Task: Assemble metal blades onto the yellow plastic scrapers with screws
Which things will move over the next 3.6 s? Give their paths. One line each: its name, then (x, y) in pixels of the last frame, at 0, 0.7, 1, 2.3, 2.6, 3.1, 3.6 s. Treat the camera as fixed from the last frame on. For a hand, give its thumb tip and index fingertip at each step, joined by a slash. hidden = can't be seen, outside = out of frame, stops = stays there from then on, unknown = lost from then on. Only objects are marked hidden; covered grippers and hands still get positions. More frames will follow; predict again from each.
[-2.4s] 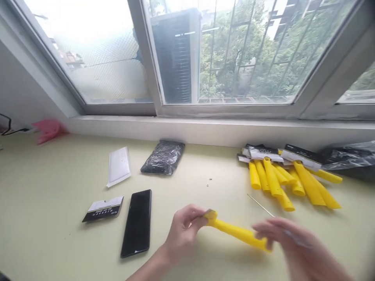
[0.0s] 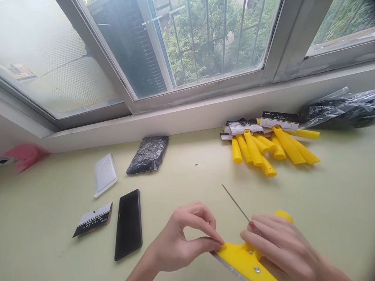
yellow plastic scraper with metal blade: (252, 254) (236, 227) (236, 223) (242, 225) (254, 211) (256, 204) (258, 205)
thin screwdriver: (248, 221) (225, 201) (221, 202) (223, 204) (227, 192) (228, 187) (228, 186)
left hand: (224, 244)/(230, 245) (224, 227)/(226, 228) (224, 227)/(223, 229) (203, 191)/(206, 200) (195, 162)/(192, 157) (201, 166)/(199, 160) (199, 164)/(197, 158)
right hand: (257, 242)/(247, 245) (224, 228)/(228, 237) (221, 229)/(226, 241) (228, 223)/(235, 238) (238, 203)/(246, 218) (243, 200)/(252, 217) (243, 199)/(255, 217)

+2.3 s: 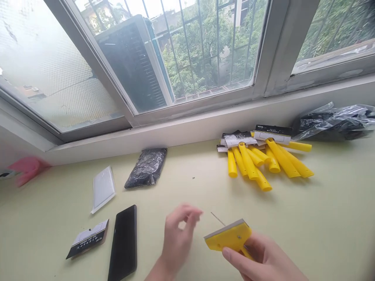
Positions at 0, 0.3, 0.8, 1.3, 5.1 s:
yellow plastic scraper with metal blade: (237, 244) (248, 229) (251, 221) (252, 222) (237, 276)
thin screwdriver: (219, 220) (222, 208) (223, 202) (223, 202) hidden
small metal screw: (193, 177) (193, 177) hidden hidden (214, 259)
left hand: (198, 207)/(203, 216) (193, 174)/(190, 169) (198, 178)/(196, 172) (197, 177)/(194, 171) (210, 274)/(221, 261)
right hand: (223, 242)/(231, 258) (232, 220)/(242, 235) (237, 217)/(248, 234) (237, 216)/(251, 234) unknown

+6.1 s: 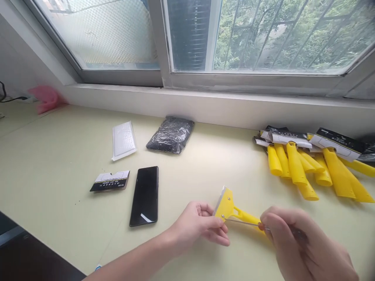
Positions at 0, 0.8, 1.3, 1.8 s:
thin screwdriver: (261, 226) (237, 220) stops
right hand: (268, 219)/(266, 228) (239, 220)/(243, 230) (240, 215)/(243, 226) (238, 218)/(244, 231)

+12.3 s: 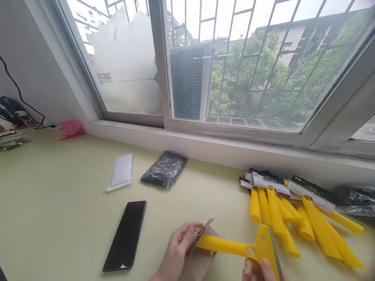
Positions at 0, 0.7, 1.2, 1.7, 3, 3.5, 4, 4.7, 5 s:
yellow plastic scraper with metal blade: (237, 248) (226, 248) (215, 246) (204, 267) (217, 218) (233, 207) (229, 201) (230, 210) (205, 202)
thin screwdriver: hidden hidden (258, 264) (255, 261) (213, 241) (228, 212) (231, 214) (253, 211) (276, 232)
black and white cardboard sleeve: (201, 244) (198, 247) (187, 248) outside (216, 189) (234, 191) (232, 189) (233, 191) (219, 197)
left hand: (193, 223)/(202, 226) (202, 246)/(203, 231) (188, 217)/(183, 236) outside/(190, 256) (229, 193)/(230, 193) (225, 184)/(219, 175) (225, 186)/(221, 179) (232, 196)/(226, 186) (209, 205)/(207, 199)

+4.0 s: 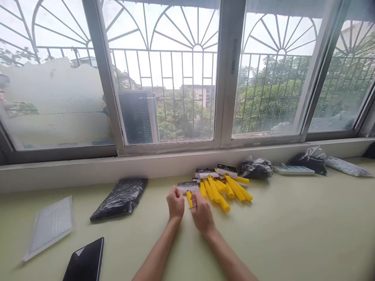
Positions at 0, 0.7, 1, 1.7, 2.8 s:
yellow plastic scraper with metal blade: (189, 199) (192, 207) (171, 208) (183, 237) (201, 254)
thin screwdriver: (193, 208) (206, 198) (220, 203) (218, 211) (221, 208)
black and white cardboard sleeve: (188, 187) (189, 188) (180, 196) (199, 232) (173, 213)
left hand: (184, 188)/(180, 185) (190, 194)/(185, 189) (175, 208)/(173, 205) (191, 237)/(185, 218) (186, 236)/(190, 239)
right hand: (187, 200)/(190, 196) (194, 196)/(195, 197) (202, 205)/(203, 207) (200, 215)/(198, 219) (205, 216)/(202, 219)

